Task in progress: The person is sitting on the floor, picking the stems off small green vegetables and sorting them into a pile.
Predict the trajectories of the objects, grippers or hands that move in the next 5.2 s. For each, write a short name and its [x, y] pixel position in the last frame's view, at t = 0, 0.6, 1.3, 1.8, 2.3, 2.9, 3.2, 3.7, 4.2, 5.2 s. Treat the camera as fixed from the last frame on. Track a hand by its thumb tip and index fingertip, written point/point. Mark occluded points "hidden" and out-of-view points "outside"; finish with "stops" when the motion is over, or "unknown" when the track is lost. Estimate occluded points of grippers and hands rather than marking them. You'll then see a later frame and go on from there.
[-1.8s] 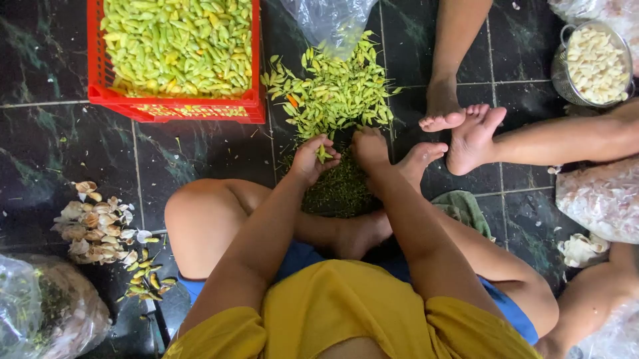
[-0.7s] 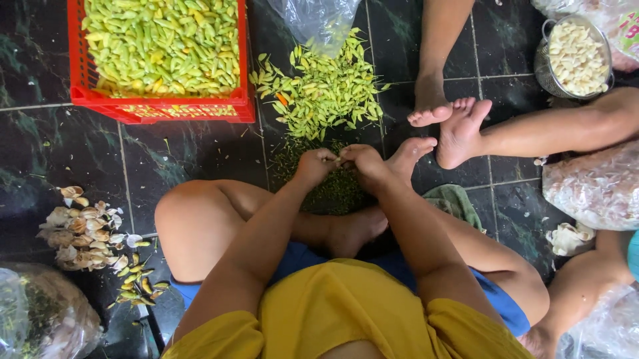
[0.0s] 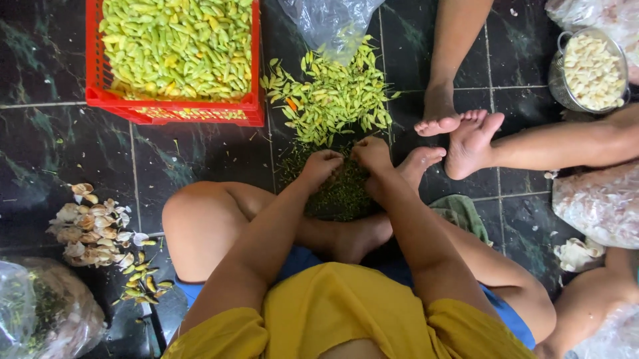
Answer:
handful of green chilies: hidden hidden hidden hidden [337, 157] [325, 171] [331, 164] [327, 168] [329, 166] [316, 160]
left hand: [342, 160]/[342, 162] [336, 162]/[338, 159] [346, 169]/[343, 167] [221, 28]/[171, 9] [347, 156]/[335, 153] [328, 159]/[329, 155] [338, 159]/[333, 160] [329, 156]/[330, 155] [334, 159]/[330, 160] [314, 144]/[317, 149]
right hand: [355, 151]/[357, 148] [346, 140]/[345, 135] [351, 154]/[348, 156] [380, 132]/[385, 129] [348, 167]/[344, 165] [368, 149]/[374, 147] [341, 168]/[340, 165] [352, 142]/[360, 143] [341, 168]/[347, 173] [357, 149]/[360, 148]

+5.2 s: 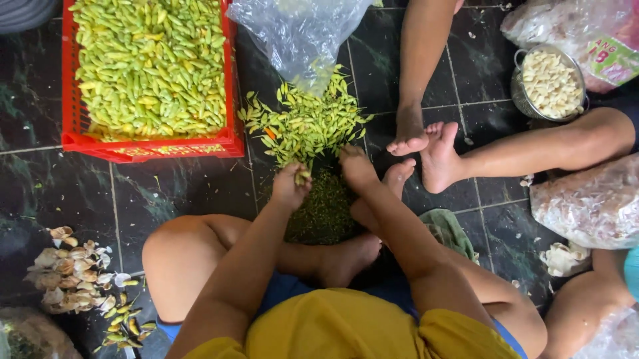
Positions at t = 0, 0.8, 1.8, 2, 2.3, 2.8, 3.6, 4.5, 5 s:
handful of green chilies: [302, 177] [323, 187] [325, 180] [317, 182] [315, 185] [332, 188] [323, 182] stops
left hand: [298, 161]/[301, 166] [328, 190]/[326, 186] [334, 183]/[334, 179] [322, 172]/[326, 171] [320, 172]/[323, 173] [339, 192]/[339, 188] [331, 173]/[332, 174] [329, 184]/[332, 183] [330, 177]/[335, 175]
right hand: [341, 163]/[344, 161] [334, 173]/[332, 177] [339, 169]/[339, 172] [348, 168]/[349, 160] [352, 171]/[353, 171] [341, 180]/[340, 183] [348, 144]/[350, 144] [333, 175]/[335, 178] [344, 139]/[350, 142]

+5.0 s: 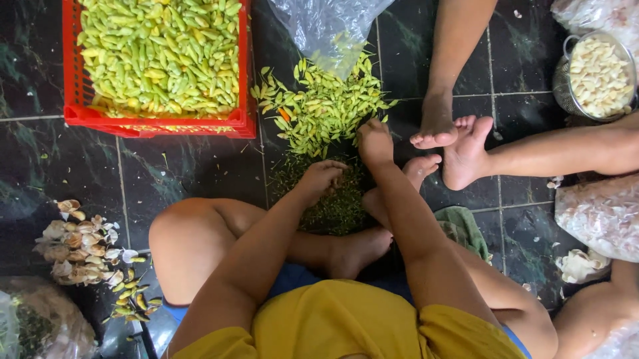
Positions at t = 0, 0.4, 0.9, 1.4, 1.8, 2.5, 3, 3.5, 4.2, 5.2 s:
handful of green chilies: [332, 177] [331, 176] [334, 169] [325, 174] [330, 183] [328, 170] [320, 158] hidden hidden hidden
left hand: [340, 171]/[345, 168] [339, 169]/[338, 170] [337, 158]/[340, 156] [333, 161]/[332, 162] [340, 167]/[339, 171] [339, 158]/[335, 162] [326, 144]/[326, 146] [202, 8]/outside [339, 183]/[334, 185] [343, 171]/[339, 174]
right hand: [357, 132]/[364, 135] [348, 176]/[345, 175] [360, 162]/[365, 168] [352, 150]/[358, 151] [349, 165]/[341, 172] [343, 162]/[344, 160] [359, 171]/[345, 166] [365, 138]/[368, 137] [344, 174]/[342, 177] [344, 174]/[344, 170]

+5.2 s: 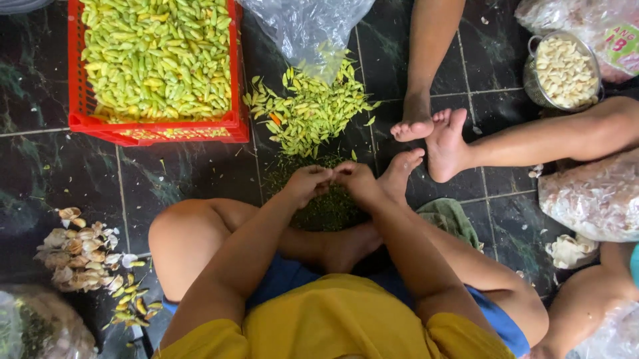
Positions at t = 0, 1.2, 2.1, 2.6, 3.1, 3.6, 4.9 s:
handful of green chilies: [323, 182] [317, 176] [321, 171] [319, 168] [325, 179] hidden hidden
left hand: [333, 172]/[330, 176] [324, 170]/[326, 173] [328, 170]/[328, 173] [331, 168]/[328, 166] [331, 179]/[331, 180] [210, 64]/[154, 29] [315, 157]/[309, 151]
right hand: [335, 174]/[334, 171] [354, 190]/[357, 182] [355, 184]/[345, 180] [372, 132]/[369, 136] [332, 168]/[333, 169] [317, 149]/[315, 145] [323, 153]/[322, 152]

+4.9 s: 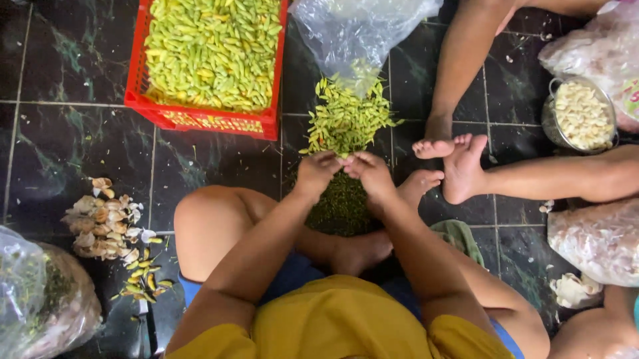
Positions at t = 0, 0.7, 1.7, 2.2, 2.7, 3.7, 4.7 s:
handful of green chilies: [339, 158] [340, 192] [343, 176] [338, 180] [340, 183] [337, 176] [339, 191]
left hand: [341, 161]/[335, 156] [342, 193]/[337, 198] [350, 177]/[348, 177] [347, 178]/[344, 178] [345, 186]/[341, 187] [346, 176]/[346, 174] [345, 190]/[342, 194]
right hand: [348, 159]/[346, 158] [354, 191]/[355, 193] [359, 163]/[362, 164] [367, 157]/[369, 159] [361, 172]/[363, 179] [359, 175]/[364, 183] [360, 179]/[365, 186]

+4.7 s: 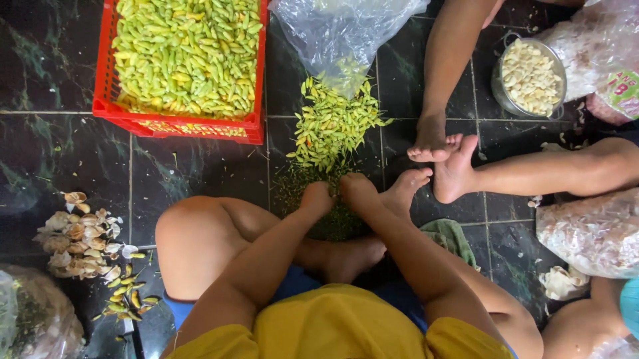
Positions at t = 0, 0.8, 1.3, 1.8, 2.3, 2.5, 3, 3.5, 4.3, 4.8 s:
handful of green chilies: [327, 193] [323, 174] [337, 189] [339, 184] [333, 181] [279, 122] hidden hidden hidden hidden
handful of green chilies: hidden hidden hidden hidden hidden hidden hidden [307, 166] [330, 189] [329, 187]
left hand: [334, 193]/[330, 196] [336, 174]/[328, 169] [348, 196]/[340, 193] [353, 193]/[345, 185] [345, 183]/[340, 182] [287, 115]/[293, 116] [300, 108]/[278, 78] [320, 166]/[310, 159] [341, 192]/[336, 188] [335, 186]/[332, 184]
right hand: [349, 182]/[353, 189] [344, 155]/[345, 154] [346, 188]/[346, 188] [350, 181]/[349, 181] [349, 184]/[346, 185] [343, 195]/[339, 193] [317, 160]/[318, 141] [352, 138]/[355, 136] [341, 184]/[343, 183] [347, 188]/[345, 188]

